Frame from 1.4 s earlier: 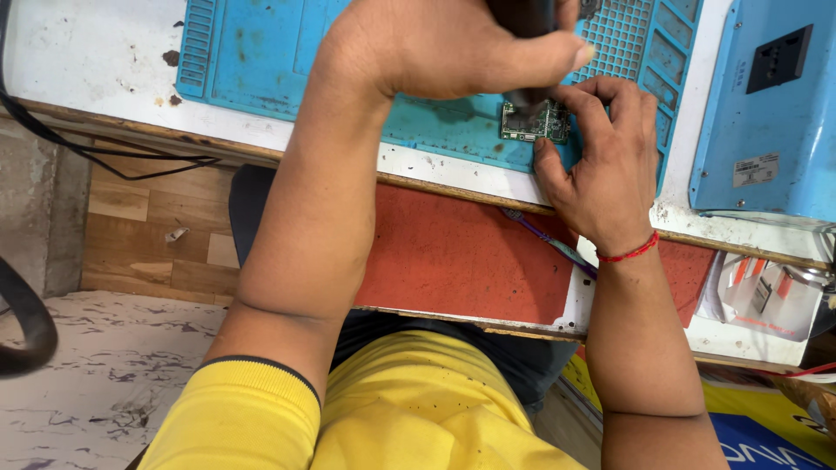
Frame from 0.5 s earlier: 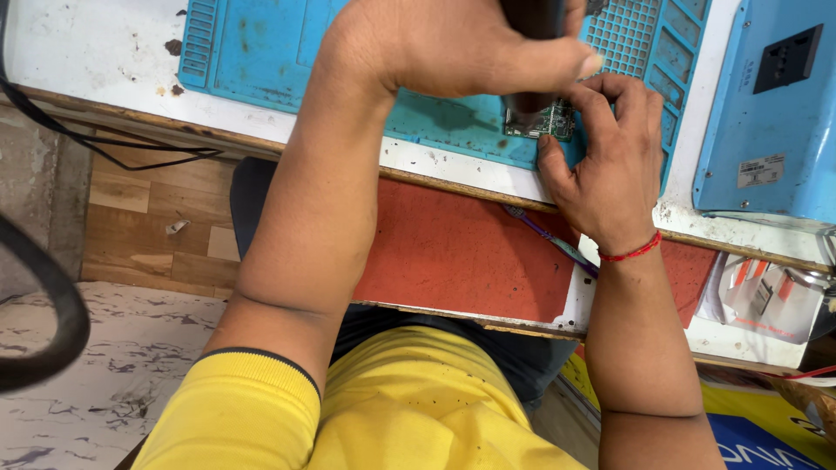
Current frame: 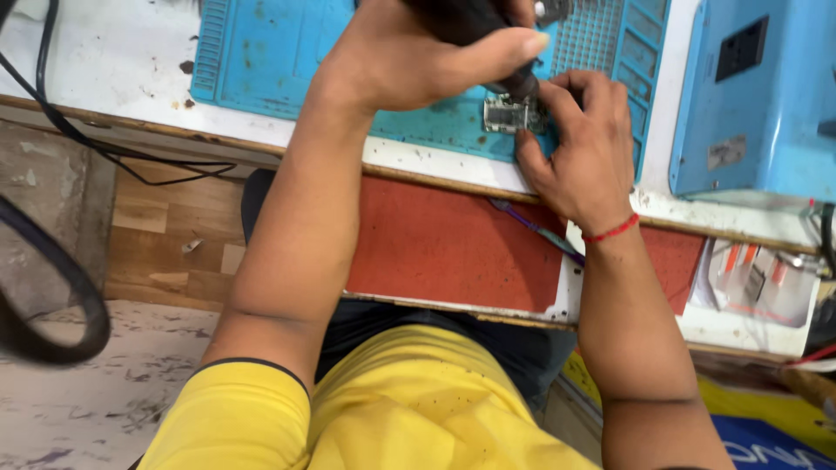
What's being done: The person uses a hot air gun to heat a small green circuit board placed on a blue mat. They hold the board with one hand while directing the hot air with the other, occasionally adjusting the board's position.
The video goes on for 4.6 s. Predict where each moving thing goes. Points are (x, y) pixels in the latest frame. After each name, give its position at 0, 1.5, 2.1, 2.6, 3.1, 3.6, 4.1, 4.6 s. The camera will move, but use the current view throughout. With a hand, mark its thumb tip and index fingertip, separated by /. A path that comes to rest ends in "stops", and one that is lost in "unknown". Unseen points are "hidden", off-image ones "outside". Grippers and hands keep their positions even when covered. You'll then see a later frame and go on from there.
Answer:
black hot air gun with hose: hidden (320, 107) (330, 113) (324, 111) (329, 106) (335, 106) (352, 124) (321, 105)
small green circuit board: (516, 114) (498, 125) (505, 123) (501, 123) (502, 121) (509, 120) (510, 120) (511, 113)
right hand: (526, 135)/(538, 91) (528, 149)/(533, 128) (535, 152)/(535, 125) (532, 150)/(535, 129) (533, 148)/(535, 125) stops

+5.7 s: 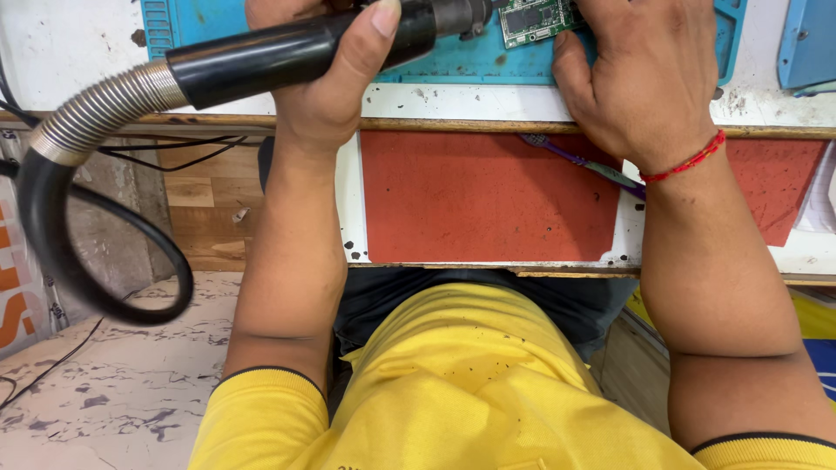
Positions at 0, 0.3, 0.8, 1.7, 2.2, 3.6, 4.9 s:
black hot air gun with hose: (281, 55) (287, 64) (289, 66) (287, 59) (301, 67) (309, 77) (287, 62)
left hand: (389, 19)/(383, 22) (399, 32)/(400, 23) (400, 26)/(392, 23) (400, 10)/(397, 11) (415, 37)/(420, 9) (401, 19)/(396, 27) (394, 8)/(394, 21)

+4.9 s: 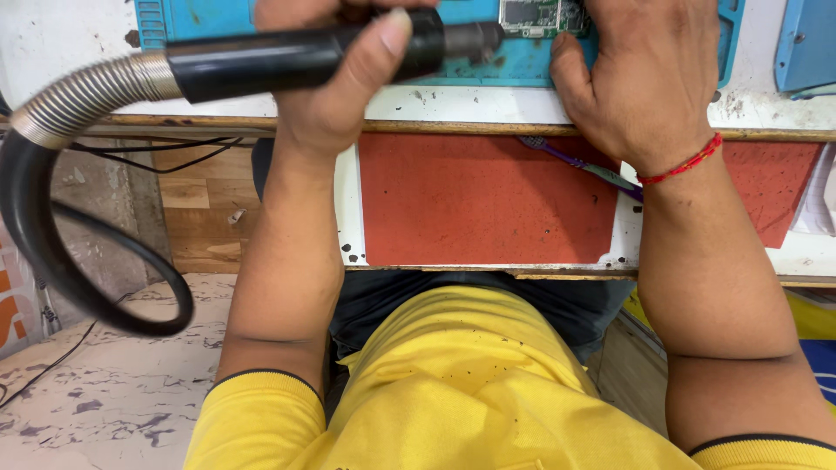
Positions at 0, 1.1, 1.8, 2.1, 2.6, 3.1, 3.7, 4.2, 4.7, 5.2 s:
black hot air gun with hose: (285, 60) (291, 49) (307, 51) (311, 59) (295, 52) (258, 38) (283, 60) (286, 65) (308, 40) (301, 26)
small green circuit board: (541, 13) (536, 23) (543, 7) (539, 8) (541, 11) (531, 17) (540, 24) (548, 27) (531, 23) outside
left hand: (393, 7)/(393, 19) (396, 1)/outside (422, 17)/outside (418, 40)/(429, 5) (401, 9)/outside outside (411, 15)/(423, 12) (392, 17)/(405, 6) outside outside
right hand: (588, 56)/(584, 9) (576, 50)/outside (581, 39)/outside (576, 40)/outside (581, 40)/outside (573, 46)/outside (580, 55)/outside (586, 57)/outside (569, 52)/outside (569, 16)/outside

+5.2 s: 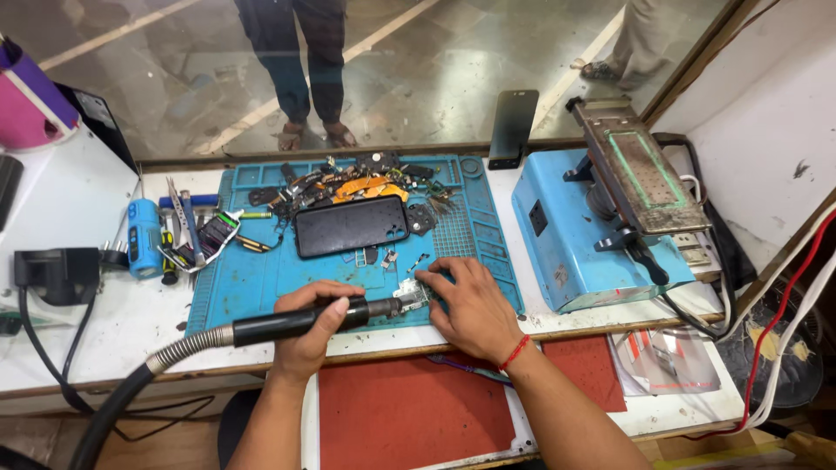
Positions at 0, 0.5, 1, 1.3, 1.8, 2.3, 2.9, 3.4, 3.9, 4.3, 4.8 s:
black hot air gun with hose: (290, 322) (289, 328) (278, 335) (284, 331) (272, 332) (278, 328) (266, 327) (274, 327) (277, 320) (283, 323) (297, 320)
left hand: (346, 301)/(356, 292) (340, 303)/(342, 296) (338, 308)/(344, 303) (339, 306)/(346, 297) (327, 304)/(335, 296) (333, 306)/(339, 299) (321, 296)/(331, 290) (323, 287)/(334, 279) (322, 289)/(331, 280) (339, 305)/(350, 294) (352, 305)/(353, 297)

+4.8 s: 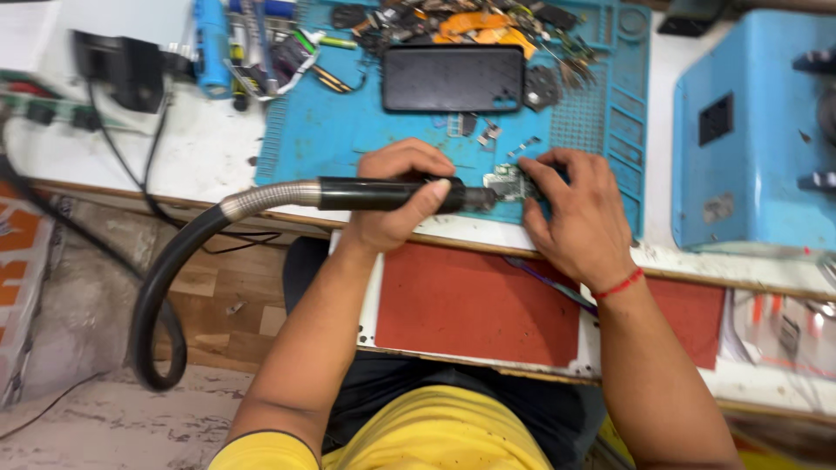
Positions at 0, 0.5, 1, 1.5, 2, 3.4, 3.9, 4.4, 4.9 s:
black hot air gun with hose: (379, 195) (370, 186) (369, 187) (355, 189) (348, 176) (347, 181) (396, 227) (436, 241) (116, 209)
small green circuit board: (507, 184) (507, 186) (513, 186) (506, 190) (506, 183) (505, 182) (502, 206) stops
left hand: (443, 191)/(445, 182) (430, 173)/(436, 169) (429, 179)/(437, 174) (414, 164)/(421, 165) (406, 151)/(412, 154) (405, 157)/(408, 150) (442, 197)/(439, 177) (381, 286)/(372, 258) (119, 214)/(119, 180)
right hand: (532, 205)/(525, 167) (531, 204)/(526, 163) (533, 207)/(528, 164) (527, 208)/(521, 167) (527, 204)/(521, 162) (528, 204)/(522, 161) (499, 221)/(517, 174) (483, 224)/(482, 186) (516, 278)/(596, 200)

